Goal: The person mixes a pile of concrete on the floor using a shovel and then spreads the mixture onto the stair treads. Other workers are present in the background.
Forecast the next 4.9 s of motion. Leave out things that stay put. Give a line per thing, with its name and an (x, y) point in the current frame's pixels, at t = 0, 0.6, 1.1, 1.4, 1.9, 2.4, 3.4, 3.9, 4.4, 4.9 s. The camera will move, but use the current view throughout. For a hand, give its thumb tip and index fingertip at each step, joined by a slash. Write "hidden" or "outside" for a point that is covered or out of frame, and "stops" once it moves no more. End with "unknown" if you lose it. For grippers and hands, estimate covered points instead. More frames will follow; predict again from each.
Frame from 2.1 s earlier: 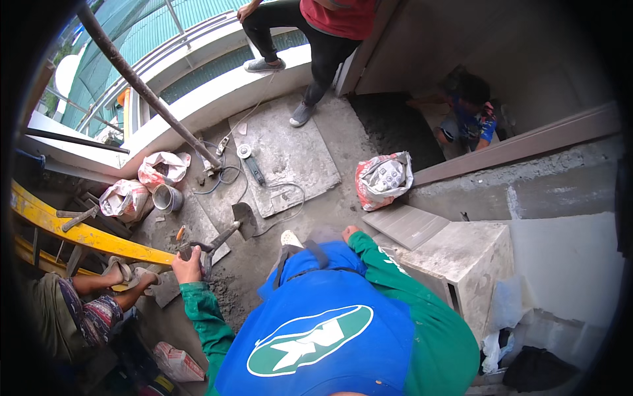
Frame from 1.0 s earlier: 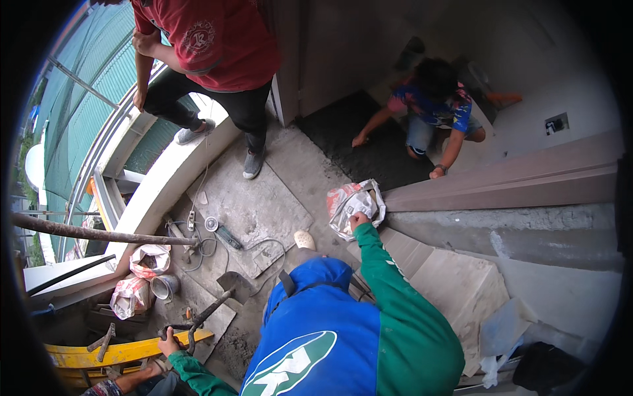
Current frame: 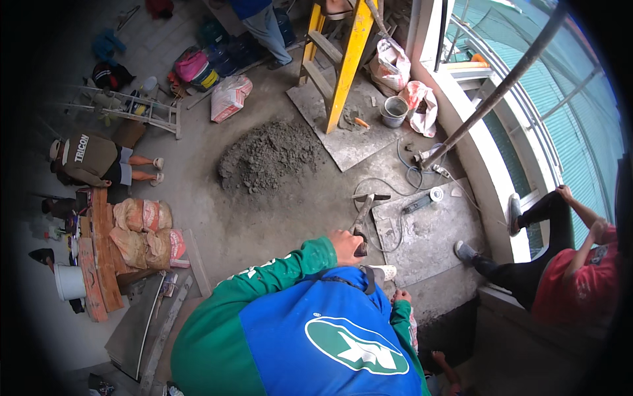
metal shovel with black D-handle: (364, 212) (258, 228) (274, 243) (271, 216) (274, 227) (269, 243) (283, 249) (316, 239) (382, 254) (417, 314)
left hand: (363, 258)/(357, 245) (188, 273)/(191, 273) (273, 339)/(277, 340) (276, 281)/(278, 281) (283, 303)/(282, 303) (265, 320)/(266, 322) (216, 301)/(217, 306) (221, 234)/(218, 239) (313, 201)/(311, 203) (390, 272)/(389, 274)
right hand: (398, 289)/(396, 291) (291, 209)/(292, 214) (272, 251)/(273, 253) (268, 205)/(269, 205) (269, 219)/(271, 221) (265, 230)/(266, 233) (283, 235)/(282, 239) (328, 229)/(325, 231) (393, 254)/(389, 255) (423, 321)/(420, 327)

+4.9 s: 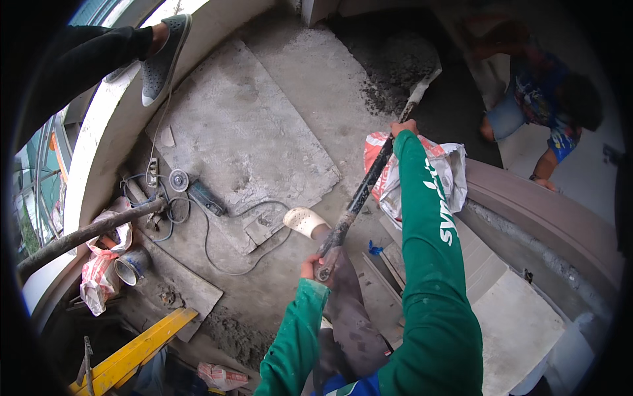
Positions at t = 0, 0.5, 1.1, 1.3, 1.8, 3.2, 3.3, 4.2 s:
metal shovel with black D-handle: (382, 158) (362, 211) (294, 332) (307, 356) (321, 354) (312, 353) (317, 354) (341, 373)
left hand: (317, 253)/(321, 257) (276, 314)/(278, 317) (312, 395)/(312, 395) outside (403, 388)/(406, 387) (382, 363)/(383, 363) (390, 366)/(391, 366) (427, 370)/(430, 367)
right hand: (392, 127)/(402, 127) (367, 176)/(378, 181) (283, 319)/(287, 319) (300, 343)/(304, 342) (317, 346)/(319, 344) (308, 350)/(309, 350) (312, 351)/(314, 351) (330, 377)/(332, 376)

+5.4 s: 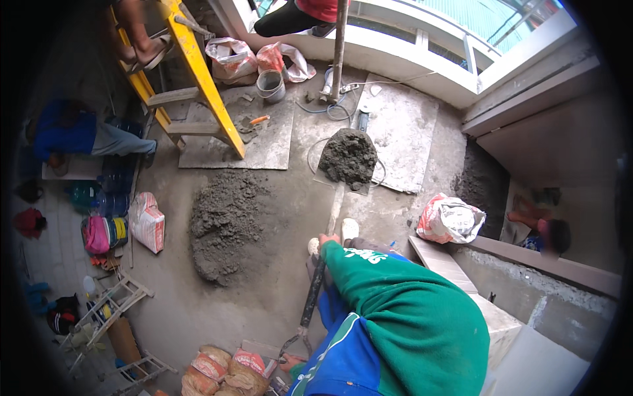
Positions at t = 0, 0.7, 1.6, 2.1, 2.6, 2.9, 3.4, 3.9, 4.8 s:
metal shovel with black D-handle: (325, 249) (358, 183) (455, 184) (482, 182) (475, 189) (471, 181) (463, 160) (419, 171) (435, 182)
left hand: (285, 355)/(283, 358) (250, 235)/(248, 239) (409, 167)/(405, 169) (466, 168)/(466, 172) (431, 154)/(432, 158) (450, 132)/(446, 131) (453, 114)/(442, 102) (351, 135)/(343, 131) (395, 184)/(394, 187)
right hand: (321, 236)/(325, 238) (366, 171)/(365, 174) (455, 181)/(453, 186) (477, 183)/(477, 189) (479, 190)/(481, 201) (463, 186)/(461, 194) (446, 163)/(442, 165) (417, 170)/(415, 177) (438, 177)/(434, 183)

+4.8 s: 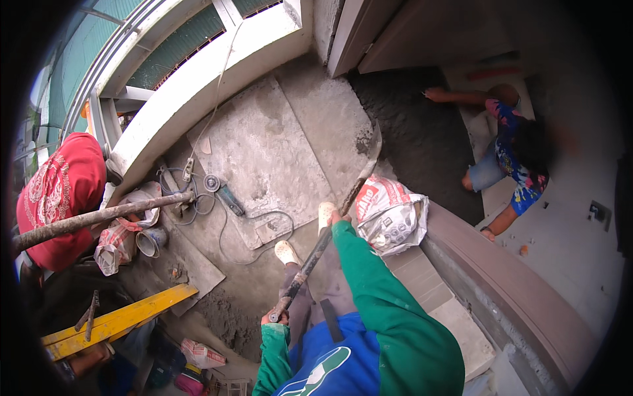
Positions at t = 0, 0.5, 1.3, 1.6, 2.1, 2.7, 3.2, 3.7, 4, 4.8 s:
metal shovel with black D-handle: (328, 234) (322, 233) (308, 235) (321, 222) (310, 247) (316, 270) (280, 322) (255, 325) (236, 312) (217, 300)
left hand: (280, 310)/(282, 308) (258, 324)/(256, 326) (243, 320)/(236, 318) (258, 306)/(251, 304) (259, 336)/(254, 335) (280, 337)/(278, 336) (299, 383)/(299, 382) (324, 366)/(325, 366) (304, 343)/(303, 342) (259, 305)/(267, 298)
right hand: (332, 210)/(334, 217) (323, 215)/(326, 222) (309, 216)/(309, 222) (324, 204)/(324, 209) (310, 227)/(311, 232) (329, 217)/(332, 222) (279, 287)/(282, 291) (252, 318)/(254, 309) (236, 313)/(230, 303) (218, 292)/(218, 291)

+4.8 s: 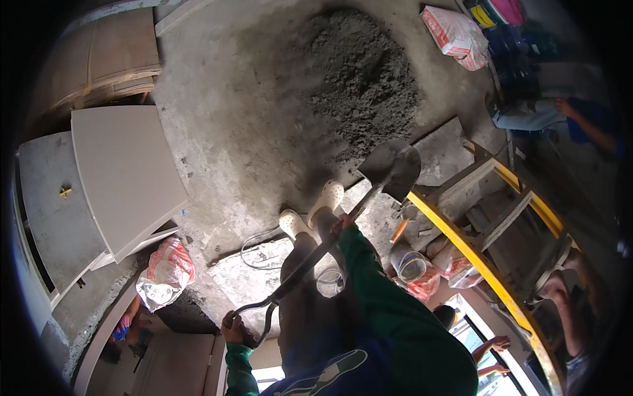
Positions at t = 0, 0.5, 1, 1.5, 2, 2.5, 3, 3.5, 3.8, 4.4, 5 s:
metal shovel with black D-handle: (329, 243) (314, 253) (343, 223) (332, 236) (332, 224) (349, 190) (315, 254) (337, 254) (374, 220) (356, 218) (319, 207)
left hand: (237, 319)/(232, 313) (262, 348)/(263, 350) (305, 312)/(305, 313) (283, 326)/(284, 328) (295, 324)/(297, 326) (313, 293)/(314, 294) (253, 357)/(251, 357) (268, 337)/(268, 340) (296, 283)/(298, 283) (280, 282)/(282, 286) (266, 310)/(267, 312)
right hand: (340, 215)/(337, 222) (310, 235)/(312, 239) (340, 202)/(343, 206) (331, 214)/(333, 219) (328, 206)/(331, 212) (351, 169)/(361, 168) (310, 242)/(311, 246) (342, 235)/(345, 237) (384, 198)/(384, 201) (362, 198)/(363, 202) (321, 193)/(332, 193)

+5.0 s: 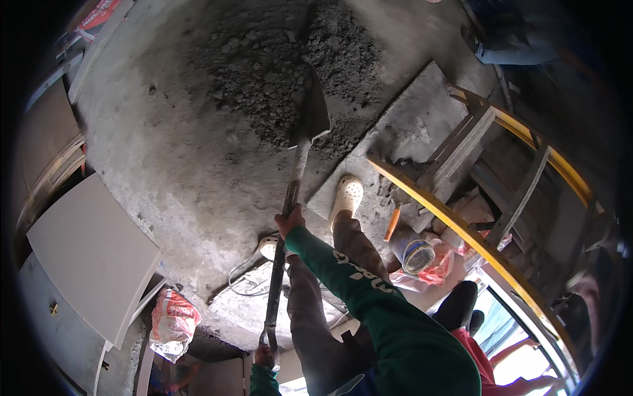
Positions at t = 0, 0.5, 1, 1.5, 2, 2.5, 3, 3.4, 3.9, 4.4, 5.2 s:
metal shovel with black D-handle: (285, 228) (346, 214) (340, 191) (303, 204) (292, 272) (298, 245) (303, 234) (301, 260) (279, 238) (321, 227) (339, 165)
left hand: (266, 346)/(267, 349) (274, 306)/(276, 310) (293, 309)/(293, 309) (279, 323)/(279, 325) (227, 353)/(227, 357) (224, 322)/(225, 327) (252, 328)/(254, 333) (234, 336)/(236, 341) (253, 340)/(255, 342) (248, 317)/(248, 321) (306, 294)/(308, 296)
right hand: (278, 216)/(294, 209) (354, 185)/(358, 186) (336, 164)/(338, 166) (294, 184)/(312, 172) (292, 253)/(300, 253) (306, 220)/(309, 223) (303, 211)/(312, 208) (304, 237)/(313, 237) (270, 218)/(281, 214) (326, 198)/(335, 197) (327, 139)/(336, 135)

